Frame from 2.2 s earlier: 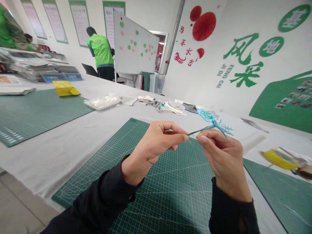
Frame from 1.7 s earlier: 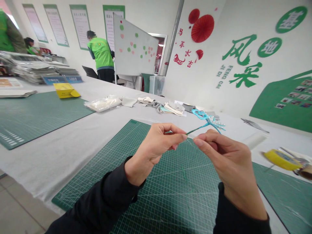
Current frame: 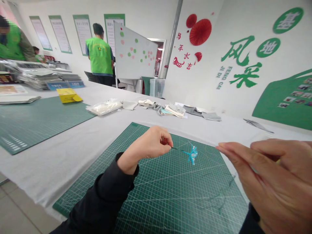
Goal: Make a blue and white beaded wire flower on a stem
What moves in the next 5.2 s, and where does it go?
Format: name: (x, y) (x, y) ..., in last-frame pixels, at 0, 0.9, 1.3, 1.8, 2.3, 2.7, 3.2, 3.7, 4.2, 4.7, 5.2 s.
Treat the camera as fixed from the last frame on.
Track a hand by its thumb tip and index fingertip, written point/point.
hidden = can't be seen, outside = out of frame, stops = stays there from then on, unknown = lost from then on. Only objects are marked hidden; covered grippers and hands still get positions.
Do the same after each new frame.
blue and white beaded wire flower with thread-wrapped green stem: (191, 154) (211, 182) (209, 148) (201, 134) (206, 130) (207, 131) (222, 145) (221, 144) (210, 128) (215, 138) (213, 135)
left hand: (169, 148)/(173, 151) (182, 164)/(189, 170) (184, 148)/(184, 149) (179, 142)/(178, 142) (182, 140)/(183, 140) (185, 142)/(186, 142) (194, 154)/(192, 155) (194, 152)/(190, 152) (189, 141)/(184, 141) (192, 149)/(189, 149) (192, 146)/(185, 147)
right hand: (227, 154)/(221, 149) (196, 135)/(195, 135) (189, 141)/(189, 142) (202, 154)/(200, 150) (183, 143)/(181, 141) (186, 140)/(185, 139) (188, 140)/(188, 141) (190, 139)/(191, 139) (190, 138)/(191, 139) (188, 138)/(189, 138) (191, 138)/(192, 138)

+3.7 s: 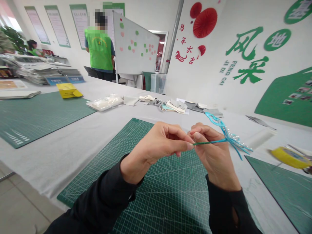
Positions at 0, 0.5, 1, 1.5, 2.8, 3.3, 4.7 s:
blue and white beaded wire flower with thread-wrapped green stem: (226, 138) (214, 123) (219, 132) (217, 129) (185, 134) (191, 141) (184, 142)
left hand: (197, 147)/(193, 146) (191, 136)/(186, 136) (195, 143)/(192, 144) (195, 141)/(187, 142) (176, 149)/(174, 148) (183, 161)/(180, 160) (177, 157)/(175, 157)
right hand: (193, 133)/(193, 134) (192, 133)/(193, 134) (190, 133)/(191, 133) (193, 133)/(195, 133) (177, 148)/(176, 146) (183, 154)/(183, 152) (176, 154)/(176, 153)

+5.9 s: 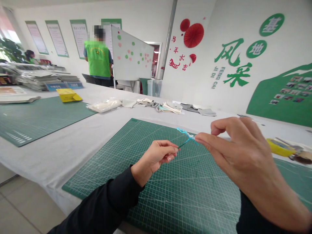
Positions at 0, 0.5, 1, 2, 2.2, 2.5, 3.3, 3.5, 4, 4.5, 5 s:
blue and white beaded wire flower with thread-wrapped green stem: (188, 138) (196, 151) (178, 131) (157, 112) (154, 110) (164, 115) (175, 127) (177, 130) (183, 146) (189, 166) (194, 167)
left hand: (179, 150)/(178, 151) (179, 160)/(178, 158) (166, 141)/(165, 141) (153, 126)/(152, 127) (152, 125)/(151, 125) (158, 129)/(157, 129) (166, 138)/(166, 138) (167, 141)/(166, 141) (168, 151)/(168, 151) (171, 162)/(172, 163) (175, 166)/(176, 165)
right hand: (204, 139)/(199, 138) (218, 132)/(219, 128) (216, 134)/(222, 133) (220, 152)/(222, 162) (221, 158)/(223, 169) (209, 147)/(204, 136) (190, 135)/(186, 133) (192, 136)/(186, 134) (199, 134)/(193, 131) (191, 133)/(189, 131) (182, 128)/(181, 127)

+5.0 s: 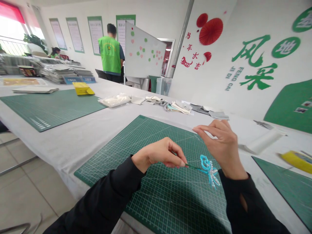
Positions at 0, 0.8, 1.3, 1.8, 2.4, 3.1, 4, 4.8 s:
blue and white beaded wire flower with thread-wrapped green stem: (208, 172) (191, 128) (186, 123) (192, 127) (201, 135) (200, 134) (200, 134) (196, 130)
left hand: (186, 168)/(186, 167) (181, 138)/(182, 139) (180, 136)/(179, 135) (184, 141)/(182, 143) (190, 151)/(190, 153) (189, 147)/(186, 149) (190, 146)/(185, 148) (186, 141)/(182, 143)
right hand: (196, 129)/(194, 128) (177, 139)/(177, 142) (180, 138)/(176, 140) (185, 134)/(185, 136) (181, 137)/(179, 141) (184, 136)/(184, 139) (185, 134)/(185, 137) (186, 135)/(185, 135)

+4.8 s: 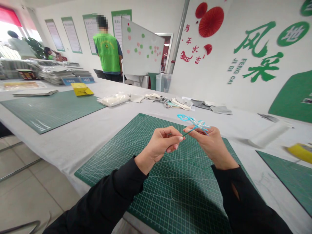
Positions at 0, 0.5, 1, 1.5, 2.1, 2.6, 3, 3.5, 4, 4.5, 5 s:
blue and white beaded wire flower with thread-wrapped green stem: (195, 125) (184, 115) (191, 120) (200, 127) (198, 127) (189, 118) (184, 113) (185, 114) (182, 116) (188, 124) (202, 153)
left hand: (185, 138)/(181, 140) (178, 128)/(176, 130) (185, 134)/(180, 137) (191, 141)/(185, 143) (190, 140)/(185, 142) (182, 132)/(179, 135) (178, 128)/(176, 129) (178, 129)/(177, 129) (176, 128)/(174, 129) (178, 136)/(178, 135) (182, 153)/(186, 155)
right hand: (185, 131)/(185, 132) (183, 131)/(182, 130) (185, 129)/(184, 132) (182, 131)/(181, 133) (184, 130)/(184, 130) (185, 129)/(184, 129) (183, 131)/(183, 130) (183, 133)/(179, 134) (189, 141)/(186, 144) (231, 141)/(228, 141) (235, 136)/(236, 133)

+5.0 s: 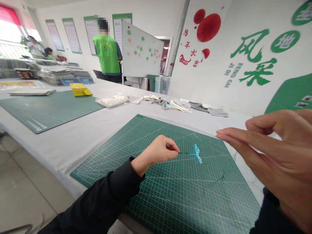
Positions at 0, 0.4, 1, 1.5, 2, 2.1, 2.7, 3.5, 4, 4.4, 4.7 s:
blue and white beaded wire flower with thread-wrapped green stem: (196, 154) (201, 171) (195, 156) (186, 139) (185, 128) (186, 130) (191, 135) (209, 152) (208, 149) (208, 147) (207, 150)
left hand: (177, 154)/(181, 156) (181, 165)/(185, 168) (182, 158)/(180, 160) (176, 146)/(174, 149) (175, 139)/(174, 138) (176, 140)/(175, 139) (181, 146)/(181, 144) (192, 161)/(190, 161) (193, 160)/(189, 162) stops
right hand: (225, 137)/(225, 134) (225, 126)/(228, 123) (216, 131)/(217, 133) (209, 139)/(215, 146) (188, 137)/(184, 133) (177, 146)/(172, 142) (187, 146)/(185, 139) (184, 145)/(183, 147) (183, 145)/(183, 149) (183, 145)/(184, 148) (187, 144)/(186, 147)

